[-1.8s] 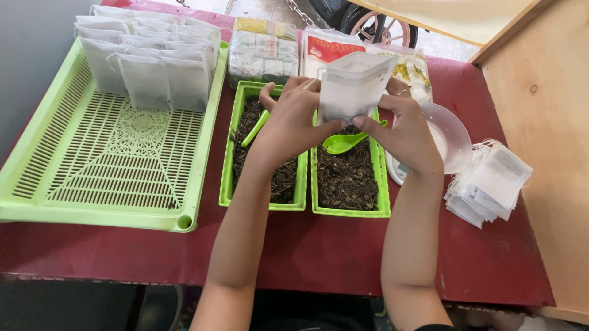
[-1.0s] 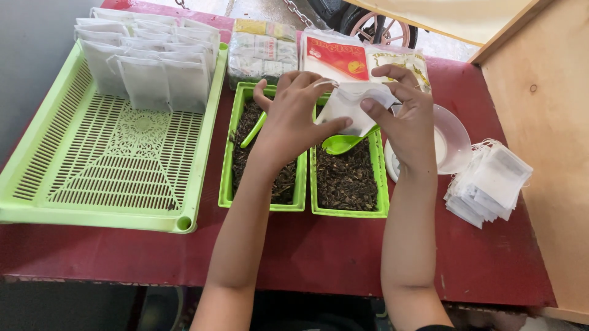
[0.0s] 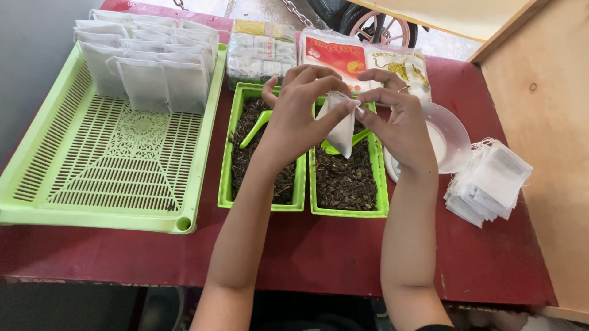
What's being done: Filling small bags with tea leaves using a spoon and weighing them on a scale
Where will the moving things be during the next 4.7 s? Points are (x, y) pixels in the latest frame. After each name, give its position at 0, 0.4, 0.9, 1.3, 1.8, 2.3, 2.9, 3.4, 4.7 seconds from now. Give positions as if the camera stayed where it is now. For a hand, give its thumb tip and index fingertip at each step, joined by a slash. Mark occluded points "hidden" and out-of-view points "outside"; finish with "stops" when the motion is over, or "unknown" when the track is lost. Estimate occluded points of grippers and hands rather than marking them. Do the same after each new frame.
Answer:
white drawstring tea bag: (339, 121) (349, 120) (350, 120) (344, 107) (338, 116) (341, 116) (350, 109) (345, 100) (344, 99)
left hand: (351, 106)/(350, 97) (305, 78)/(312, 73) (355, 114)/(351, 106) (338, 96)/(331, 99) (337, 100)/(330, 106) (368, 149)/(353, 91) (337, 147)/(324, 124) (322, 131)/(316, 106) (323, 129)/(315, 103)
right hand: (351, 111)/(352, 106) (368, 105)/(368, 101) (354, 104)/(353, 99) (372, 96)/(374, 94) (359, 103)/(362, 103) (367, 101)/(366, 99) (381, 95)/(379, 90) (374, 123)/(381, 122) (361, 109)/(362, 93)

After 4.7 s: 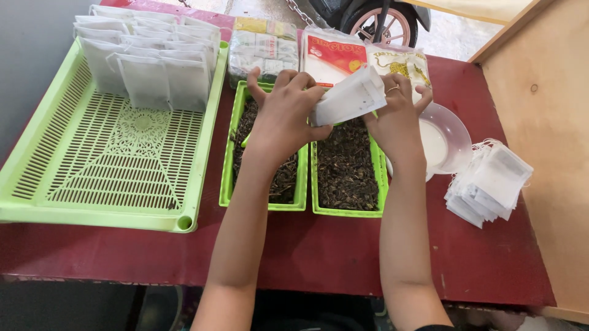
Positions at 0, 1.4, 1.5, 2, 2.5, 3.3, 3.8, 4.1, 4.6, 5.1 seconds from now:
white drawstring tea bag: (348, 98) (337, 101) (333, 102) (318, 112) (341, 111) (327, 91) (336, 93) (350, 89) (362, 83) (356, 85)
green plastic spoon: hidden (368, 119) (369, 119) (391, 101) (386, 95) (386, 103) (355, 140) (350, 144) stops
left hand: (326, 129)/(318, 103) (317, 128)/(307, 108) (313, 127)/(303, 109) (289, 130)/(289, 125) (324, 141)/(315, 122) (315, 122)/(300, 111) (315, 125)/(308, 106) (328, 122)/(320, 101) (352, 134)/(334, 101) (351, 119)/(340, 95)
right hand: (364, 109)/(365, 93) (389, 101)/(390, 108) (393, 100)/(393, 106) (445, 81)/(432, 97) (429, 84)/(415, 85) (424, 83)/(421, 89) (382, 127)/(384, 132) (357, 119)/(363, 112) (365, 95)/(367, 86) (366, 101)/(366, 93)

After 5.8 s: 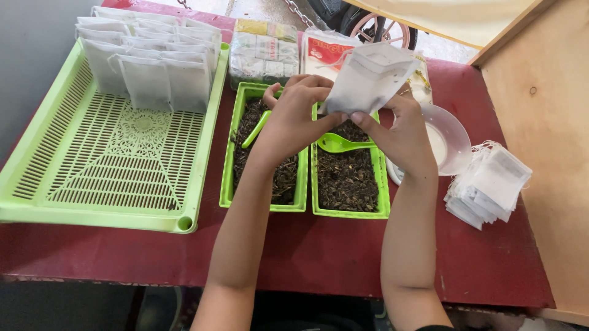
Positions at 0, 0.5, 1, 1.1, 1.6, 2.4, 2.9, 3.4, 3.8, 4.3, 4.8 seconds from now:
white drawstring tea bag: (368, 81) (363, 86) (364, 98) (362, 105) (351, 107) (340, 115) (334, 108) (342, 102) (344, 94) (415, 98) (448, 115)
left hand: (345, 118)/(344, 104) (345, 120)/(340, 110) (355, 120)/(344, 104) (351, 119)/(346, 112) (338, 108)/(331, 106) (336, 108)/(331, 105) (327, 101)/(323, 101) (323, 99)/(321, 99) (330, 86)/(328, 87) (400, 82)/(400, 85) (437, 98)/(439, 101)
right hand: (348, 116)/(360, 118) (350, 121)/(360, 121) (353, 112)/(360, 106) (352, 118)/(357, 109) (361, 111)/(366, 109) (362, 102)/(361, 100) (358, 106)/(362, 104) (356, 100)/(359, 94) (364, 91)/(369, 94) (440, 96)/(442, 98) (473, 117)/(475, 118)

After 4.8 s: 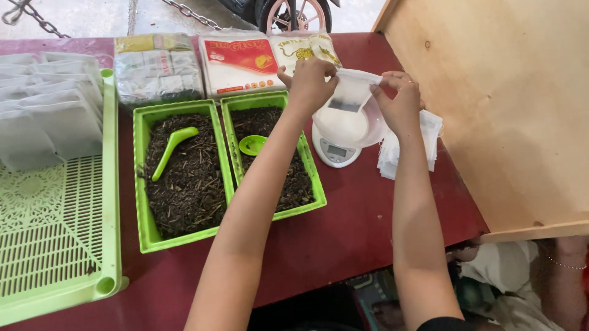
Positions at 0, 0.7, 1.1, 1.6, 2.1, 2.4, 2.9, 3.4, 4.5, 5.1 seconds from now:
white drawstring tea bag: (351, 91) (347, 89) (347, 89) (347, 89) (347, 89) (353, 87) (342, 82) (231, 73) (71, 144) (78, 145)
left hand: (335, 77)/(338, 80) (321, 76)/(321, 71) (308, 77)/(310, 80) (322, 81)/(317, 76) (337, 79)/(334, 73) (336, 81)/(334, 72) (321, 75)/(321, 75) (207, 71)/(206, 73) (35, 148)/(35, 148) (64, 119)/(21, 102)
right hand: (372, 87)/(375, 87) (373, 92)/(372, 83) (389, 98)/(385, 93) (381, 97)/(379, 92) (365, 86)/(367, 84) (368, 85)/(371, 85) (362, 79)/(365, 80) (255, 66)/(257, 65) (82, 136)/(89, 134) (90, 126)/(93, 117)

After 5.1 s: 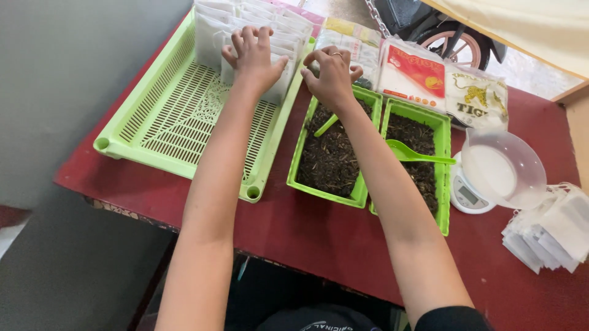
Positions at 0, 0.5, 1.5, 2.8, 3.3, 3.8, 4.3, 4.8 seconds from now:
white drawstring tea bag: (568, 220) (568, 220) (563, 213) (490, 109) (425, 107) (411, 111) (417, 126) (424, 129)
left hand: (287, 58)/(270, 34) (409, 83)/(404, 67) (553, 212)/(553, 202) (509, 92)/(498, 89) (439, 92)/(430, 89) (414, 95)/(413, 90) (427, 113)/(421, 114) (440, 120)/(434, 117)
right hand: (302, 71)/(305, 66) (416, 82)/(412, 80) (588, 226)/(585, 209) (515, 113)/(511, 109) (455, 99)/(460, 85) (450, 104)/(450, 103) (446, 120)/(449, 113) (439, 115)/(445, 114)

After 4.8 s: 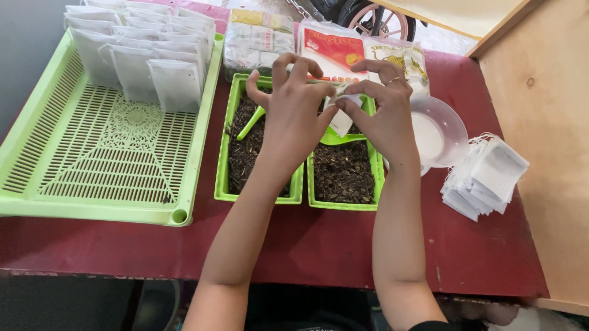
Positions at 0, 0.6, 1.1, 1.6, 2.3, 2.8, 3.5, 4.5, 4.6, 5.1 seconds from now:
white drawstring tea bag: (341, 112) (331, 103) (324, 116) (334, 106) (334, 105) (335, 104) (345, 82) (350, 95) (342, 104) (316, 99)
left hand: (339, 105)/(334, 103) (328, 101)/(321, 105) (323, 102)/(323, 106) (342, 110)/(326, 91) (332, 92)/(328, 99) (336, 99)/(323, 99) (331, 90)/(326, 91) (327, 143)/(319, 79) (336, 143)/(328, 66) (293, 115)/(295, 106)
right hand: (339, 99)/(344, 98) (341, 102)/(332, 95) (333, 102)/(331, 97) (350, 90)/(346, 86) (339, 100)/(345, 87) (347, 92)/(350, 89) (346, 91)/(348, 74) (374, 87)/(378, 76) (365, 100)/(368, 86) (367, 116)/(368, 94)

